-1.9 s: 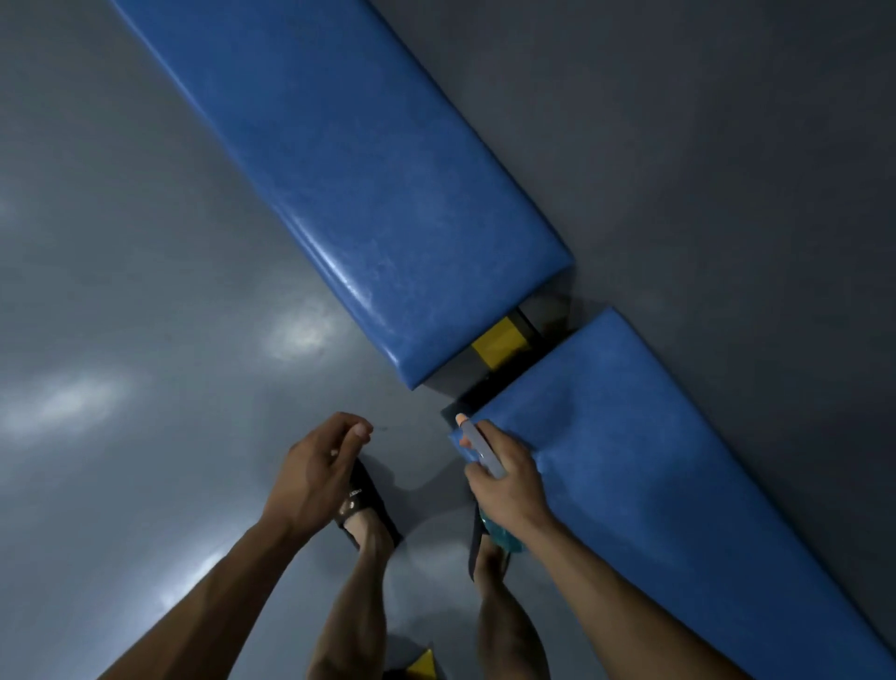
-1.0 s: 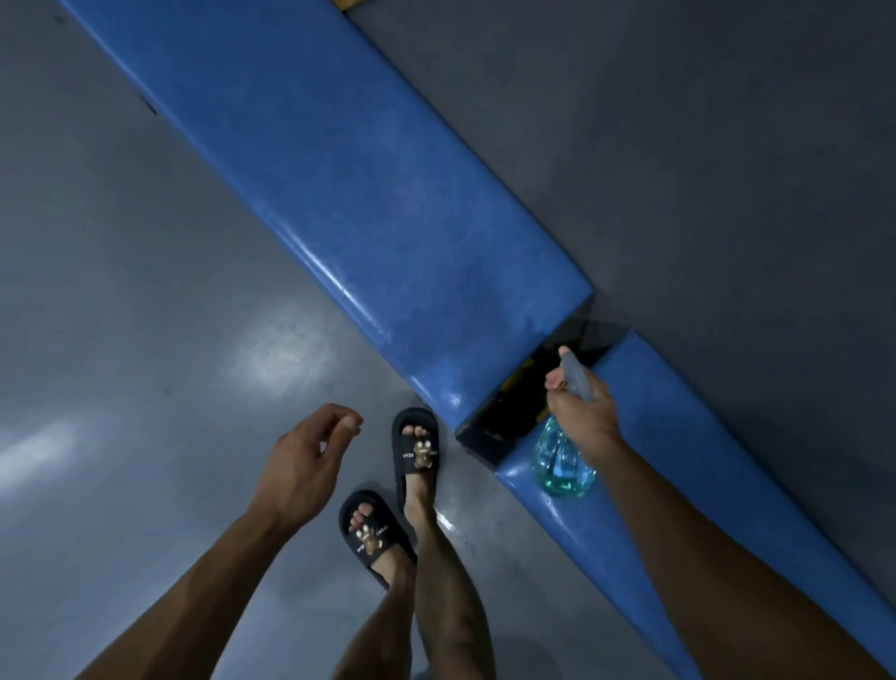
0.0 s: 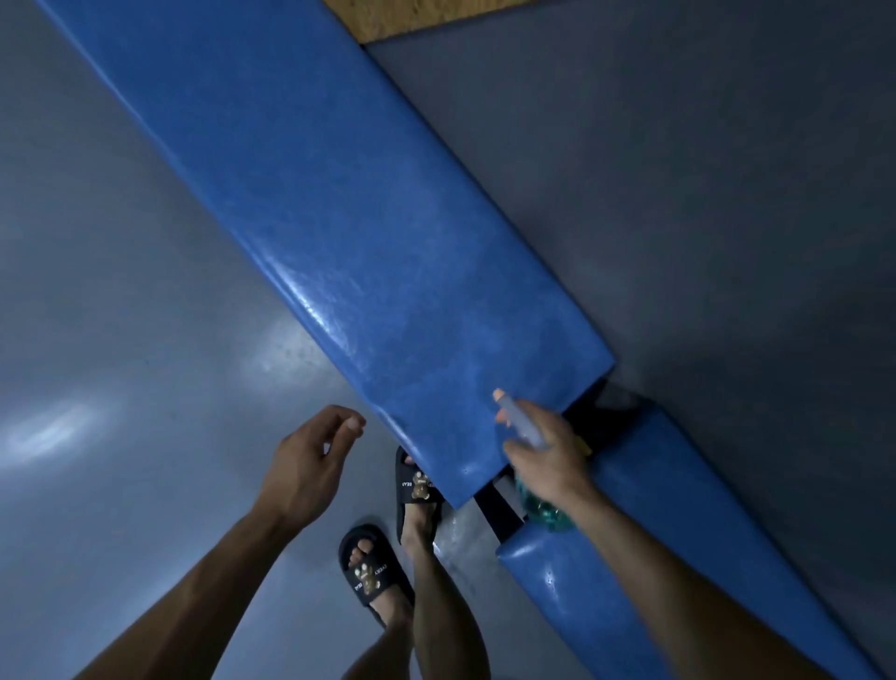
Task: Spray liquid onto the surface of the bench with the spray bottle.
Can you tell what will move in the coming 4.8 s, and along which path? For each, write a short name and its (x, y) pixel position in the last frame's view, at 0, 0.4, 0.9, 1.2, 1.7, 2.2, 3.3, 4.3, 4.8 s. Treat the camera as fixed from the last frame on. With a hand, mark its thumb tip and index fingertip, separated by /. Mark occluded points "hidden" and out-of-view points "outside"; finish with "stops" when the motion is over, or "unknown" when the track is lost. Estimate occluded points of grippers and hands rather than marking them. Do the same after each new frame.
teal spray bottle with grey trigger head: (538, 474) (482, 499) (523, 365) (391, 453) (411, 331) (307, 335) (274, 249) (171, 184) (200, 95)
left hand: (355, 420)/(362, 432) (313, 410)/(320, 424) (269, 356)/(279, 373) (200, 335)/(219, 356) (150, 298)/(157, 312) (105, 250)/(115, 269) (86, 113)/(97, 134) outside outside
right hand: (514, 442)/(493, 405) (463, 469)/(448, 449) (510, 320)/(494, 299) (375, 428)/(360, 391) (412, 284)/(413, 278) (285, 303)/(278, 266) (252, 220)/(259, 210) (159, 155)/(163, 135) (197, 43)/(217, 31)

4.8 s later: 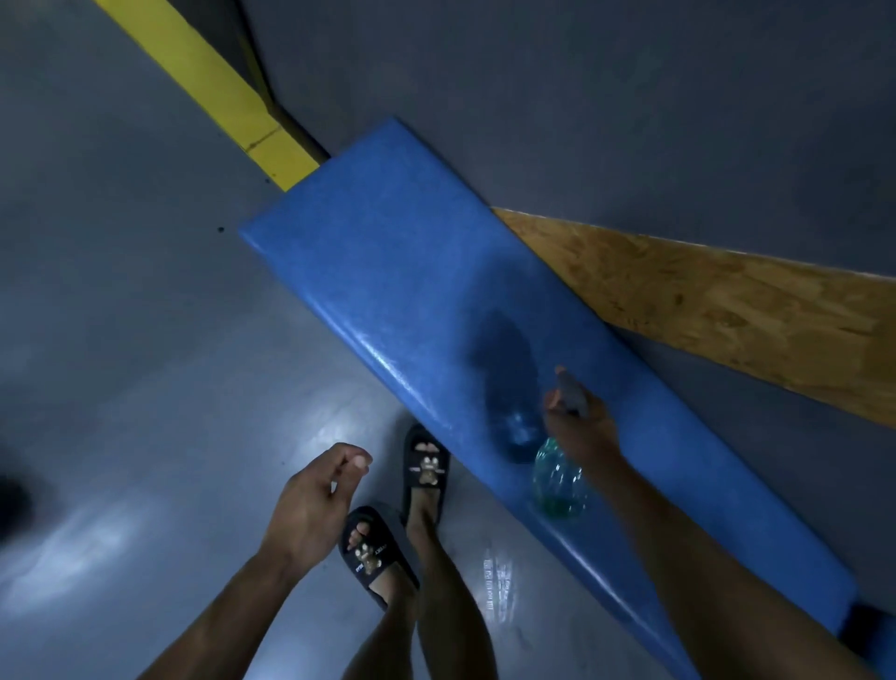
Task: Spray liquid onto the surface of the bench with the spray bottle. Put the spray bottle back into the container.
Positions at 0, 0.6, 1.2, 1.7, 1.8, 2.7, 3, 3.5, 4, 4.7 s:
teal spray bottle with grey trigger head: (563, 457) (488, 477) (541, 303) (430, 393) (420, 392) (342, 348) (310, 338) (402, 253) (435, 430) outside
left hand: (360, 458)/(368, 469) (354, 381)/(361, 394) (352, 313)/(357, 326) (299, 298)/(309, 306) (286, 302)/(297, 306) (206, 277)/(216, 281) (181, 278)/(190, 283) (183, 240)/(195, 264) (409, 289)/(408, 313) outside
right hand: (550, 405)/(552, 381) (455, 438)/(441, 423) (525, 262)/(524, 256) (400, 369)/(386, 359) (392, 357)/(393, 362) (322, 307)/(317, 305) (302, 298)/(290, 290) (401, 195)/(402, 172) (428, 402)/(427, 362) outside

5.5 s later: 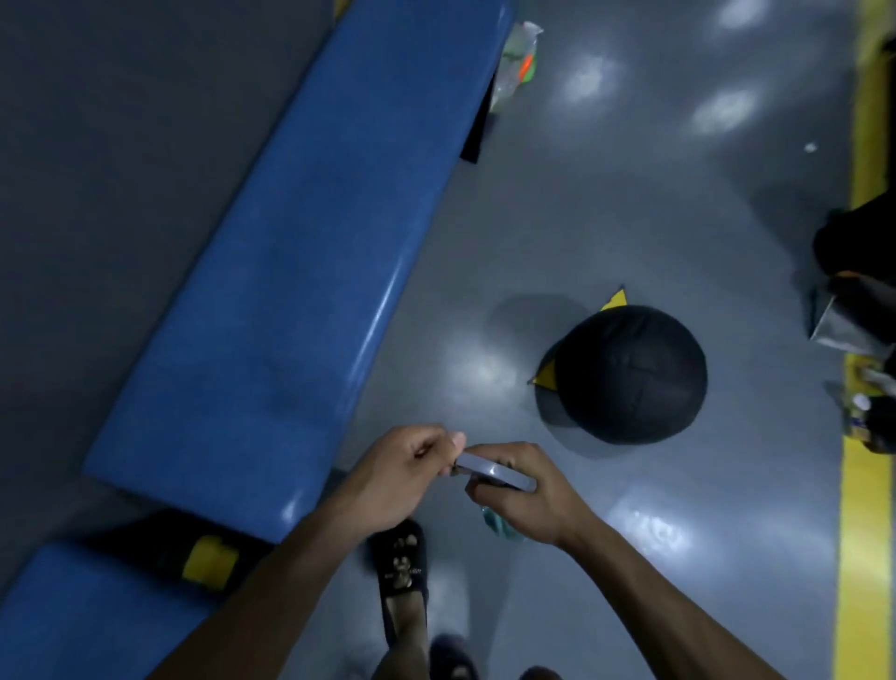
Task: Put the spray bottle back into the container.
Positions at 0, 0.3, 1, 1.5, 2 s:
teal spray bottle with grey trigger head: (498, 498) (567, 320) (633, 1) outside outside
left hand: (462, 431)/(439, 473) (559, 228)/(527, 267) outside outside outside
right hand: (478, 491)/(458, 485) (540, 303)/(530, 294) (608, 1)/outside outside outside

